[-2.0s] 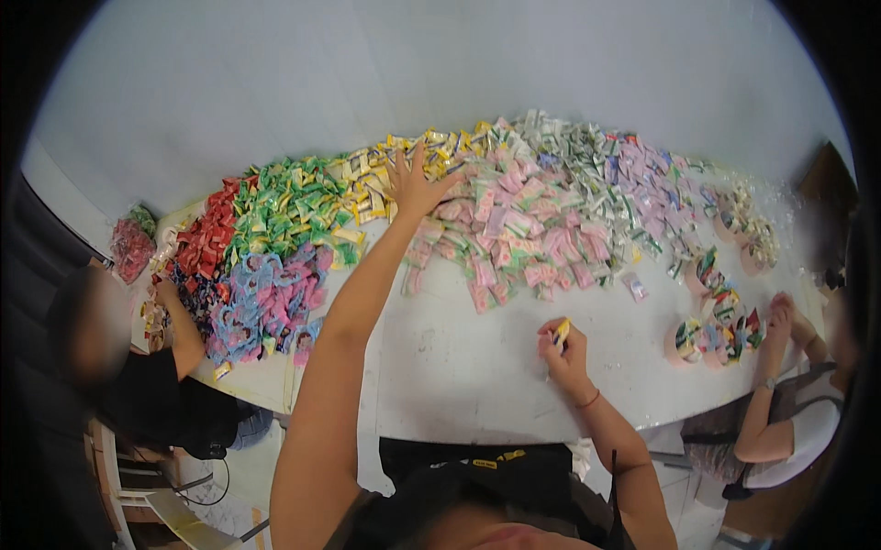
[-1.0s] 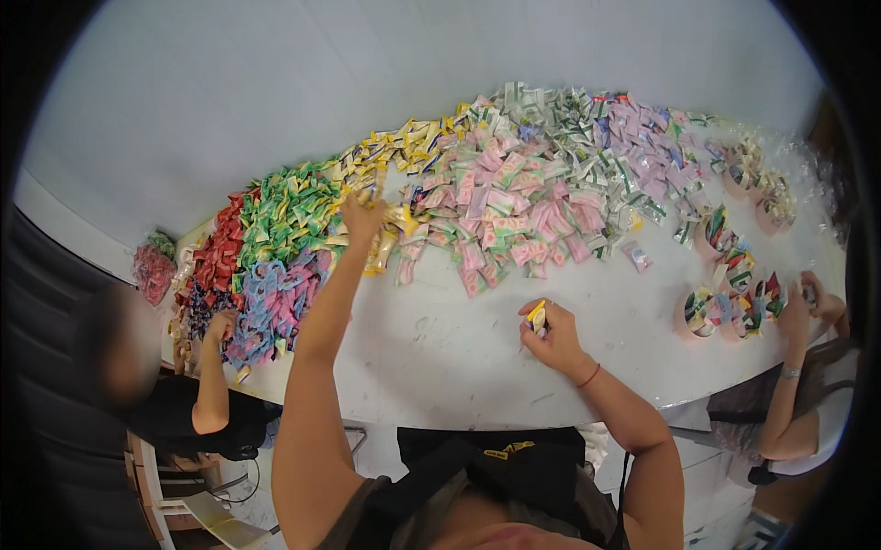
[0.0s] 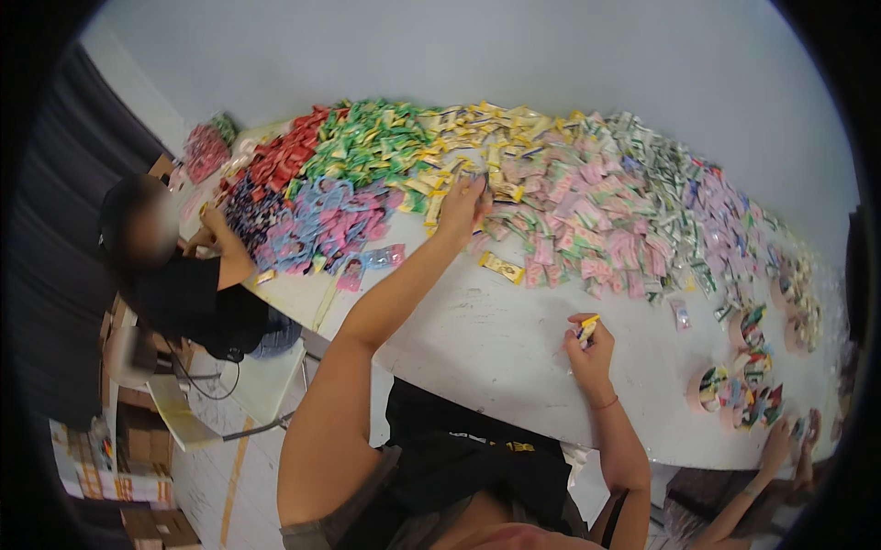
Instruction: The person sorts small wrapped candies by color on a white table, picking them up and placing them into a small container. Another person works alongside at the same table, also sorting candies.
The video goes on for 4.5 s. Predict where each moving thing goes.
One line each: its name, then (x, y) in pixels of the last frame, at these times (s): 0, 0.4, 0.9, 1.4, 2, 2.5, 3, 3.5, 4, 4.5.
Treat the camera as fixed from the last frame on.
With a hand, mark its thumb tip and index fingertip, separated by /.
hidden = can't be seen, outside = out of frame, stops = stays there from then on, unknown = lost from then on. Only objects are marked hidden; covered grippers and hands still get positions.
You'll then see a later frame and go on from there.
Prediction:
handful of yellow and pink wrapped candies: (586, 330) (581, 325) (580, 319) (694, 339) (671, 309) (680, 304) (649, 337) (678, 359) (582, 343) (508, 351)
left hand: (476, 176)/(474, 185) (352, 158)/(351, 159) (505, 250)/(479, 193) (654, 306)/(665, 254) (672, 242)/(659, 194) (705, 254)/(706, 215) (708, 244)/(712, 222) (711, 299)/(725, 282) (545, 347)/(547, 329) (373, 323)/(372, 275)
right hand: (568, 333)/(569, 322) (566, 332)/(568, 323) (564, 326)/(566, 322) (690, 319)/(682, 327) (661, 308)/(676, 306) (664, 303)/(680, 298) (648, 322)/(666, 331) (675, 326)/(682, 335) (602, 308)/(579, 327) (499, 363)/(504, 355)

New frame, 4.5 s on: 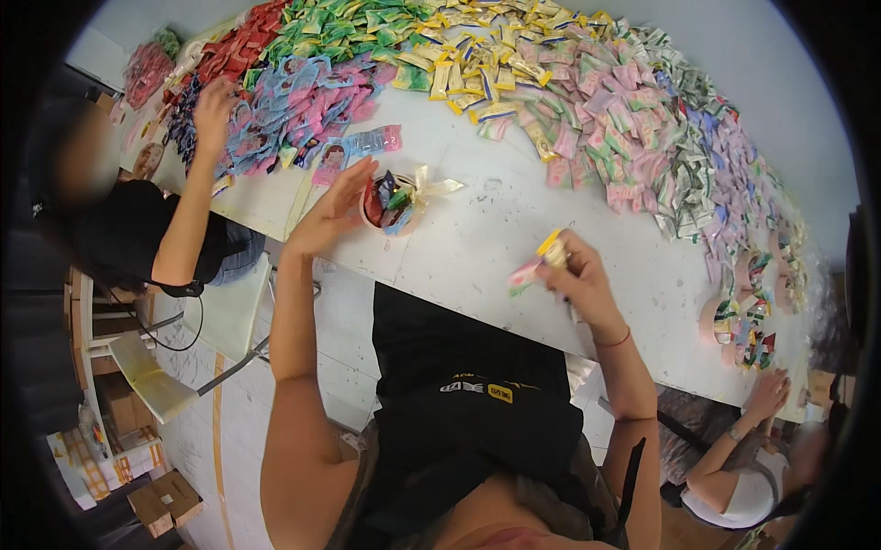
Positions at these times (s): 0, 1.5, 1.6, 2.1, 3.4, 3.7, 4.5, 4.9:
round pink candy box: (392, 203) (544, 223) (541, 225) (539, 226) (549, 229) (555, 227) (535, 214) (628, 289)
handful of yellow and pink wrapped candies: (546, 257) (557, 245) (547, 237) (555, 233) (552, 238) hidden hidden hidden
left hand: (369, 220)/(368, 160) (536, 238)/(530, 198) (534, 237)/(534, 195) (539, 252)/(542, 193) (531, 255)/(524, 251) (520, 245)/(527, 244) (516, 241)/(521, 229) (601, 296)/(616, 243)
right hand: (537, 271)/(541, 262) (562, 251)/(566, 234) (561, 251)/(551, 240) (556, 231)/(555, 224) (568, 253)/(573, 236) (554, 252)/(553, 231) (527, 254)/(536, 238) (618, 332)/(651, 319)

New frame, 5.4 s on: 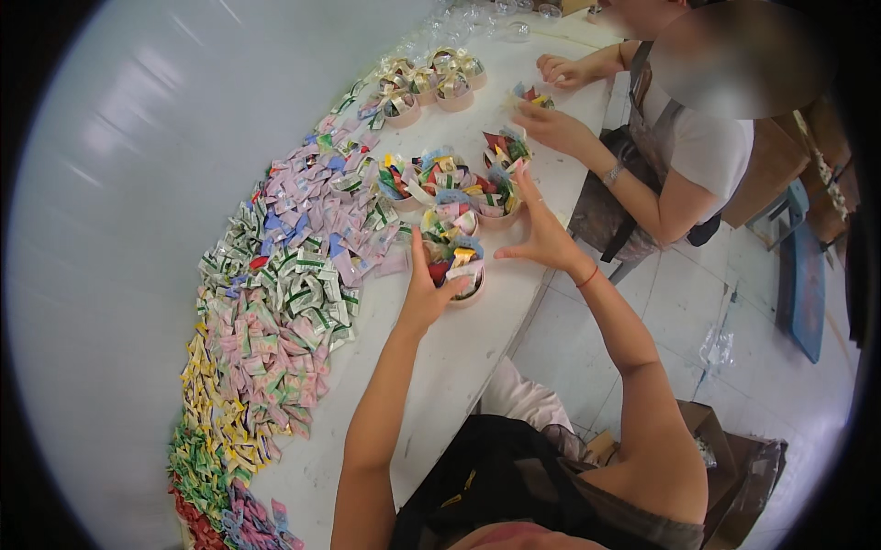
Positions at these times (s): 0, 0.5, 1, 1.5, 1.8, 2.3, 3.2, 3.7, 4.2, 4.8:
round pink candy box: (458, 275) (465, 214) (457, 212) stops
round pink candy box: hidden hidden (302, 520) (302, 520) (302, 520) (302, 520) (301, 523) (337, 487) stops
round pink candy box: (450, 223) (449, 170) (454, 172) (454, 172) (454, 172) (454, 172) hidden hidden hidden hidden
round pink candy box: (496, 201) (500, 167) (496, 161) (496, 161) (496, 161) (496, 161) hidden hidden hidden hidden
handful of green-white and pink wrapped candies: hidden hidden hidden hidden hidden hidden (333, 407) (399, 291) (376, 201) (329, 386)
left hand: (467, 281)/(415, 226) (456, 201)/(408, 187) (408, 217)/(406, 207) (337, 498)/(338, 487) (367, 518)/(359, 513) (368, 514)/(352, 514) (322, 527)/(282, 501) (346, 480)/(331, 480) (345, 482)/(321, 478) (349, 477)/(321, 474)
right hand: (497, 256)/(521, 165) (505, 196)/(535, 149) (520, 205)/(527, 183) (378, 253)/(382, 208) (345, 184)/(375, 154) (372, 172)/(369, 154) (336, 408)/(324, 401) (376, 279)/(363, 275) (369, 212)/(374, 194) (335, 381)/(308, 388)

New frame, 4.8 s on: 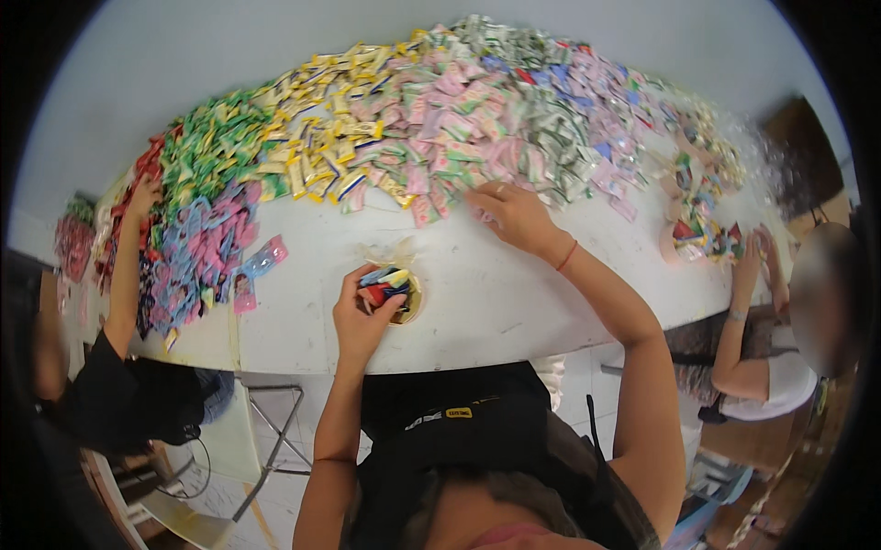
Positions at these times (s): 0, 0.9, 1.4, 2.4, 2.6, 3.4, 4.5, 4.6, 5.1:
round pink candy box: (391, 293) (404, 290) (415, 285) (416, 272) (421, 271) (405, 289) stops
handful of green-white and pink wrapped candies: (486, 213) (453, 246) (466, 270) (444, 283) (474, 276) (402, 299) hidden hidden hidden
yellow wrapped candy: hidden hidden hidden hidden hidden hidden (423, 237) (428, 235) (423, 299)
left hand: (401, 297)/(374, 268) (406, 284)/(390, 265) (427, 287)/(412, 246) (423, 292)/(399, 252) (422, 281)/(398, 249) (411, 310)/(407, 248) (417, 304)/(407, 251) (422, 300)/(411, 253) (416, 289)/(404, 257)
right hand: (492, 216)/(471, 194) (434, 268)/(438, 260) (435, 272)/(450, 269) (438, 281)/(431, 270) (465, 266)/(443, 247) (413, 292)/(412, 295) (434, 279)/(427, 271) (447, 245)/(442, 233) (460, 291)/(439, 286)

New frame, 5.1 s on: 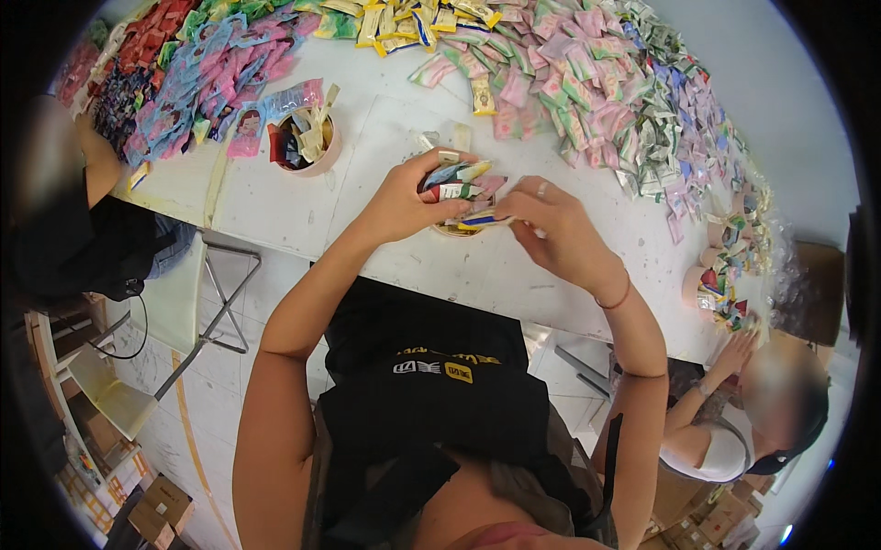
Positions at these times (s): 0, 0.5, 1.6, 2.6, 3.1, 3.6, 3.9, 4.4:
round pink candy box: (457, 197) (467, 202) (670, 274) stops
round pink candy box: (304, 142) (304, 142) (358, 171) (400, 184) (391, 182) (396, 181) (403, 179) (435, 183)
handful of yellow, pink and green wrapped candies: hidden hidden hidden (497, 135) (693, 186) (735, 187) (699, 191) (628, 216)
left hand: (468, 202)/(467, 161) (460, 223)/(462, 217) (352, 195)/(368, 121) (380, 184)/(396, 145) (376, 185)/(383, 146) (386, 182)/(388, 145) (391, 181)/(390, 143) (417, 184)/(428, 146)
right hand: (518, 226)/(504, 212) (482, 235)/(481, 216) (497, 129)/(486, 103) (503, 133)/(491, 123) (670, 167)/(672, 166) (722, 170)/(719, 171) (688, 197)/(700, 192) (596, 207)/(594, 186)

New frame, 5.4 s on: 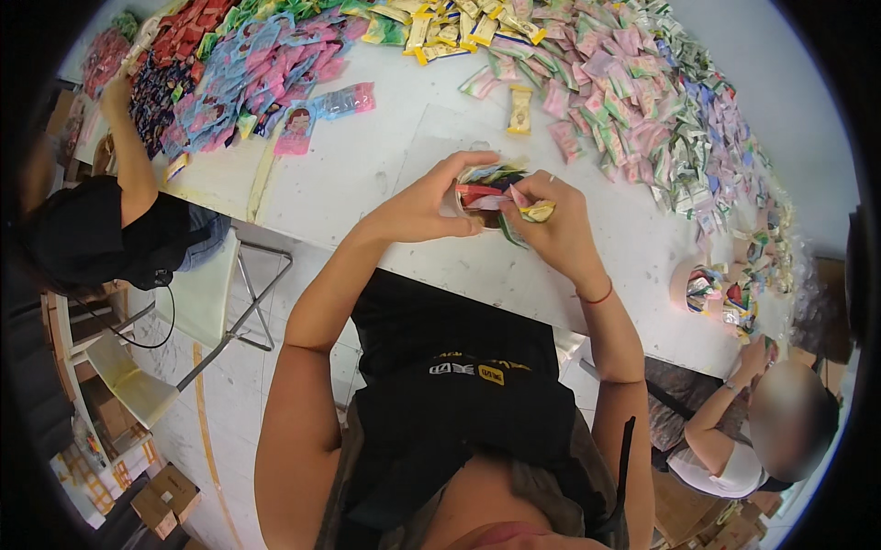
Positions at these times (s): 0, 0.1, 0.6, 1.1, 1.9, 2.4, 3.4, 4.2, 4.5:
round pink candy box: (487, 197) (486, 198) (490, 198) (503, 194) (493, 201) (494, 203) (683, 355) (728, 319) (724, 324)
handful of yellow, pink and green wrapped candies: (526, 210) (523, 210) (524, 229) (567, 204) (536, 238) (510, 225) hidden hidden hidden
left hand: (480, 217)/(493, 169) (486, 218)/(496, 168) (476, 203)/(494, 163) (506, 210)/(497, 166) (493, 225)/(507, 171) (485, 209)/(505, 169) (645, 307)/(674, 261) (284, 191)/(261, 170) (272, 187)/(249, 174)
right hand: (505, 204)/(515, 197) (505, 205)/(516, 197) (502, 209)/(512, 204) (524, 207)/(534, 200) (511, 245)/(521, 227) (488, 229)/(497, 211) (662, 341)/(704, 365) (712, 308)/(753, 336) (708, 313)/(741, 333)

